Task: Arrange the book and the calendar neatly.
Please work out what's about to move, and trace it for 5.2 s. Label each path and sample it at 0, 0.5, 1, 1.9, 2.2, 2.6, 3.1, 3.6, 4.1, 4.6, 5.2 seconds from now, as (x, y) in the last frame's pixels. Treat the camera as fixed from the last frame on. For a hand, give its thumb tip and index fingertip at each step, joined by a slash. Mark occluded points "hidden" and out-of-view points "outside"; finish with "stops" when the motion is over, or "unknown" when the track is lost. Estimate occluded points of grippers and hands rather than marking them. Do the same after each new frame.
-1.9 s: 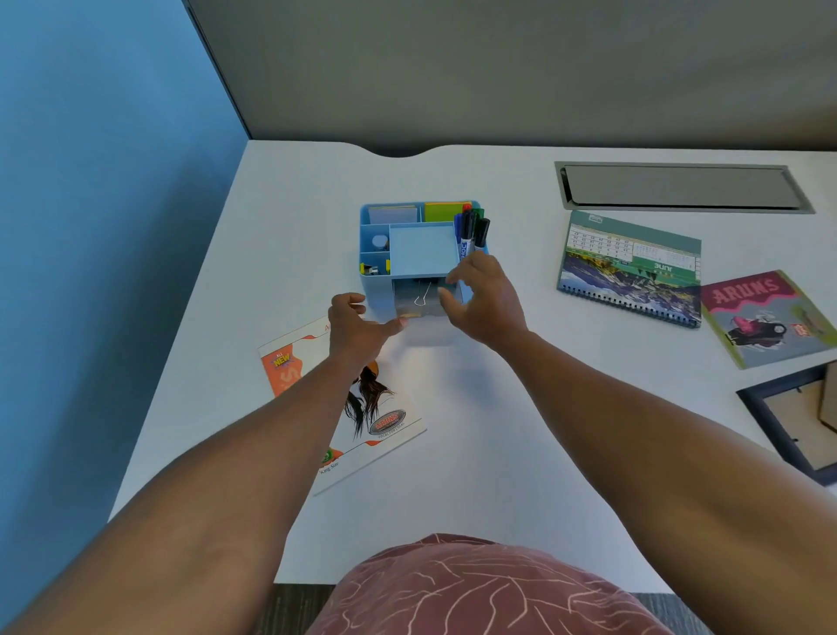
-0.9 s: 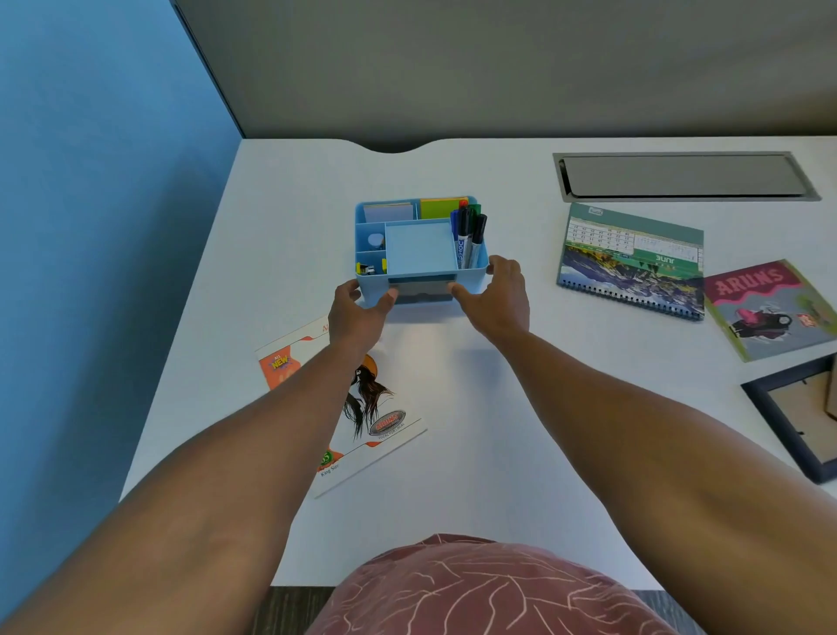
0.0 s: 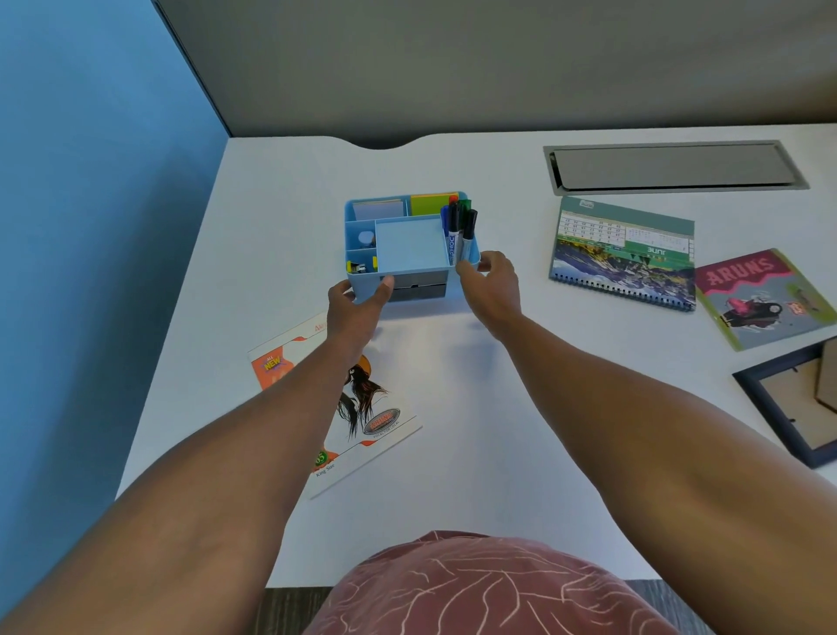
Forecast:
light blue desktop organizer: (409, 246) (409, 247) (409, 248) (355, 205) (321, 186) (295, 165) (285, 165) stops
left hand: (388, 276)/(355, 282) (359, 263)/(372, 287) (355, 268)/(353, 276) (295, 216)/(293, 232) (260, 194)/(262, 209) (236, 169)/(237, 185) (229, 170)/(231, 182) (230, 169)/(238, 186) (289, 240)/(277, 255) (279, 339)/(243, 351) (307, 366)/(277, 392)
right hand: (460, 260)/(474, 259) (474, 261)/(466, 275) (471, 254)/(468, 262) (412, 210)/(406, 222) (373, 187)/(369, 197) (345, 165)/(346, 174) (328, 162)/(333, 173) (325, 151)/(337, 178) (353, 252)/(359, 264) (375, 331)/(380, 334) (368, 366)/(376, 365)

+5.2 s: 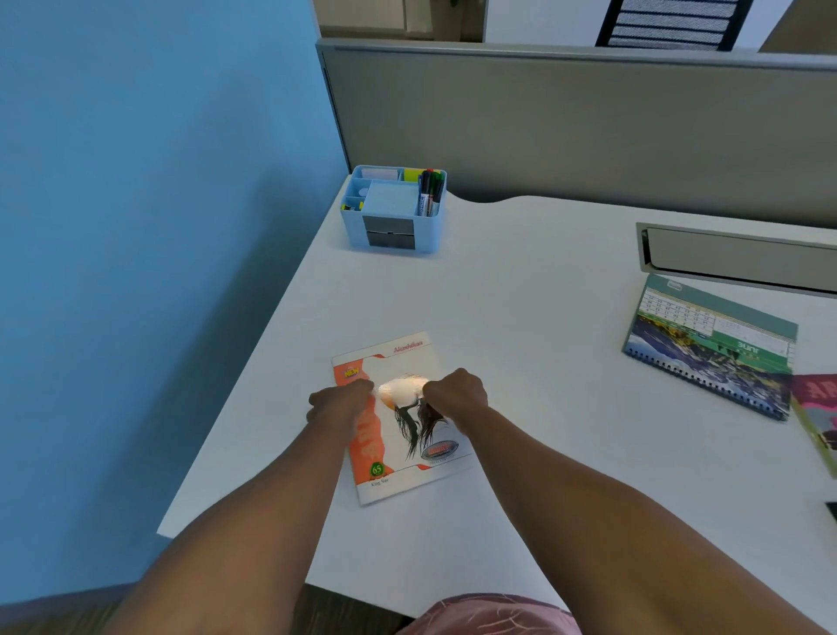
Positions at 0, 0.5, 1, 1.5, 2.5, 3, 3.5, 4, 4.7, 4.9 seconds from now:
white and orange notebook: (400, 415) (455, 394) (533, 392) (546, 401) stops
pink and grey notebook: (821, 419) (821, 419) (821, 419) (821, 419) (821, 419) (833, 415) outside outside (603, 333) (565, 350)
left hand: (375, 384)/(343, 401) (420, 359)/(428, 372) (498, 368)/(505, 362) (531, 367)/(517, 338) (602, 373)/(590, 362) (603, 365)/(595, 365) (600, 368)/(595, 367) (600, 367)/(594, 361) (607, 315)/(612, 332) (559, 342)/(567, 346)
right hand: (430, 397)/(438, 398) (500, 386)/(506, 393) (596, 402)/(589, 402) (647, 404)/(648, 407) (805, 426)/outside unknown

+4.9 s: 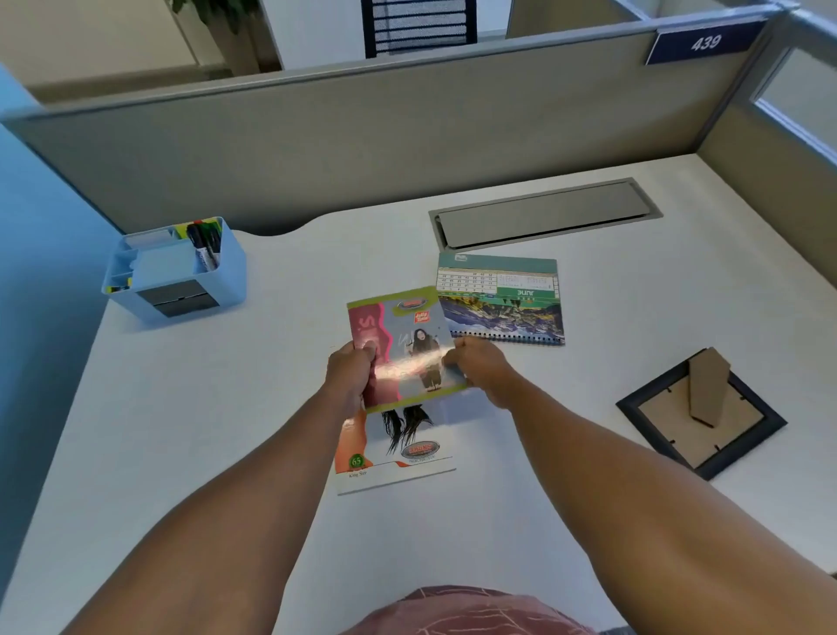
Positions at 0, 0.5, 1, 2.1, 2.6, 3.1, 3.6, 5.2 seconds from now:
white and orange notebook: (390, 412) (390, 412) (389, 411) (373, 378) (347, 320) (344, 274) stops
pink and grey notebook: (407, 348) (381, 393) (382, 408) (365, 373) (340, 317) (340, 267) stops
left hand: (371, 354)/(378, 355) (348, 395)/(353, 397) (346, 406)/(335, 402) (327, 368)/(336, 376) (305, 319)/(314, 322) (304, 265)/(308, 269) (309, 253)/(302, 258) (167, 316)/(156, 306)
right hand: (447, 362)/(447, 358) (415, 403)/(428, 385) (428, 415)/(432, 403) (404, 369)/(415, 371) (372, 313)/(394, 303) (380, 266)/(386, 269) (381, 253)/(383, 261) (210, 260)/(215, 272)

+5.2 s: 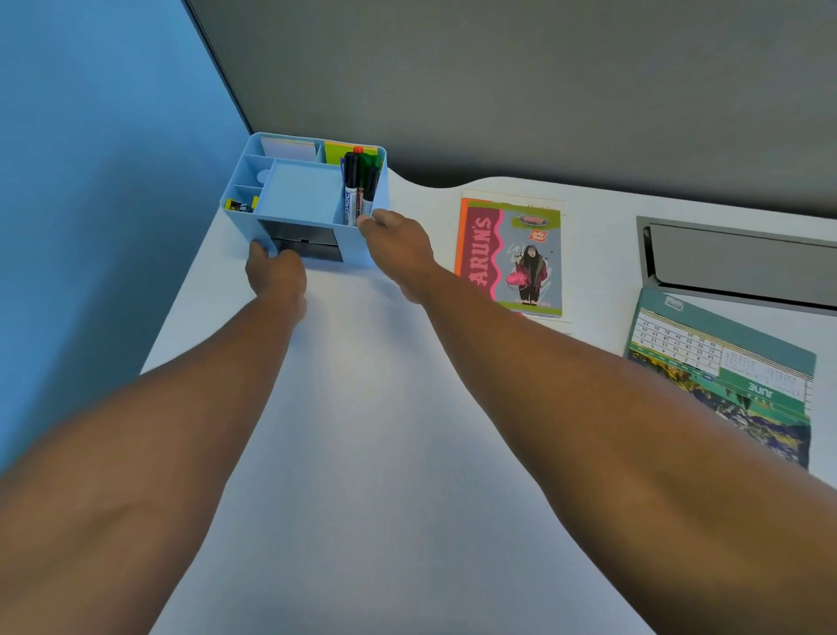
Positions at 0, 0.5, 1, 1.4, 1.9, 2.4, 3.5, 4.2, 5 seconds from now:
spiral-bound desk calendar: (719, 374) (719, 374) (719, 374) (719, 374) (719, 374) (712, 381) (766, 437) (750, 463) (704, 450)
left hand: (285, 263)/(272, 241) (304, 264)/(286, 237) (346, 293)/(327, 282) (453, 331)/(433, 308) (582, 381)/(560, 355) (646, 402)/(642, 406) (807, 393)/(737, 383) (698, 383)/(709, 431) (668, 414)/(639, 383)
right hand: (366, 215)/(362, 228) (371, 213)/(380, 210) (421, 254)/(433, 250) (539, 313)/(540, 305) (696, 374)/(692, 363) (775, 440)/(798, 437) outside outside outside

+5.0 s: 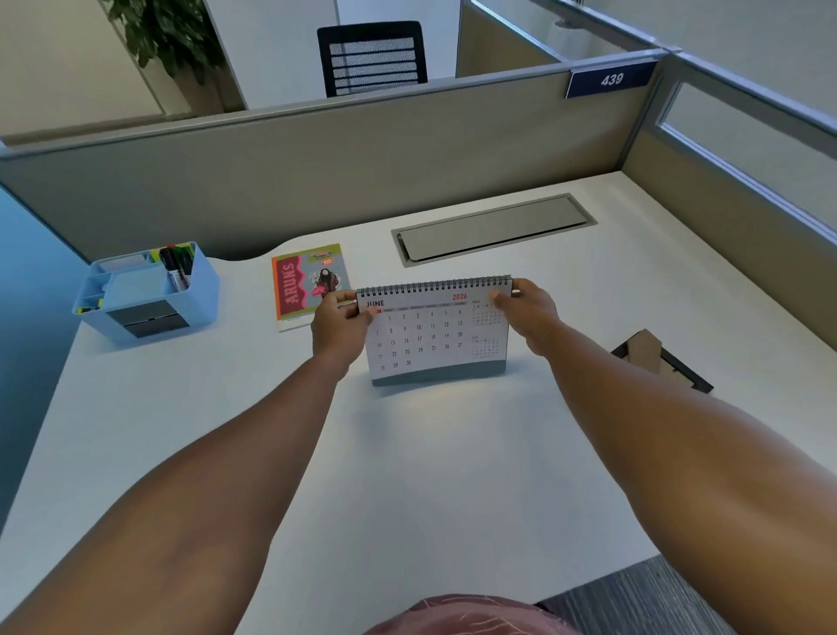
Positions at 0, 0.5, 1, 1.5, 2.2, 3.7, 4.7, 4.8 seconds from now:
spiral-bound desk calendar: (435, 331) (443, 335) (478, 302) (526, 274) (525, 271) (503, 265) (544, 251) (554, 244)
left hand: (375, 308)/(356, 300) (374, 294)/(383, 290) (413, 260)/(424, 259) (463, 216)/(480, 233) (467, 223)/(481, 235) (437, 230)/(455, 244) (506, 194)/(503, 215) (522, 188)/(513, 210)
right hand: (499, 290)/(499, 289) (503, 283)/(501, 279) (537, 265)/(538, 280) (590, 208)/(583, 232) (589, 211)/(595, 218) (556, 240)/(566, 246) (616, 205)/(596, 225) (630, 200)/(609, 219)

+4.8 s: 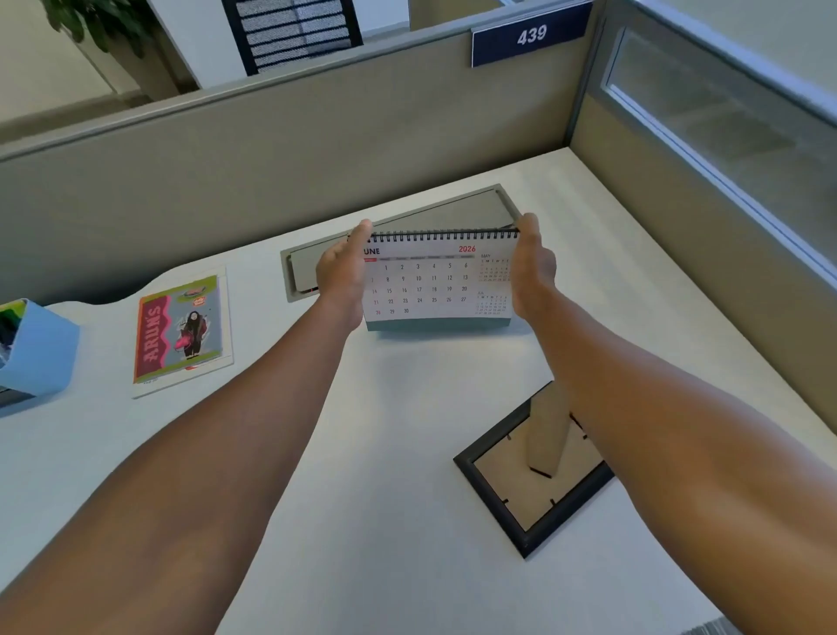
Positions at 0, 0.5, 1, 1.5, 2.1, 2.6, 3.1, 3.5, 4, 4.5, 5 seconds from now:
spiral-bound desk calendar: (438, 280) (528, 231) (544, 209) (547, 211) (537, 211) (535, 215) (536, 215) (536, 215) (531, 215) stops
left hand: (372, 222)/(370, 248) (462, 175)/(462, 207) (484, 162)/(480, 184) (486, 161)/(501, 190) (475, 162)/(481, 190) (474, 167)/(485, 196) (475, 172)/(484, 197) (478, 167)/(484, 197) (461, 172)/(466, 205) (456, 174)/(473, 203) (451, 177)/(473, 205)
right hand: (522, 223)/(499, 249) (607, 172)/(598, 194) (622, 151)/(620, 181) (643, 161)/(599, 190) (632, 166)/(590, 189) (624, 161)/(587, 193) (616, 167)/(587, 192) (629, 164)/(601, 196) (621, 168)/(594, 197) (615, 188)/(604, 200) (618, 178)/(595, 195)

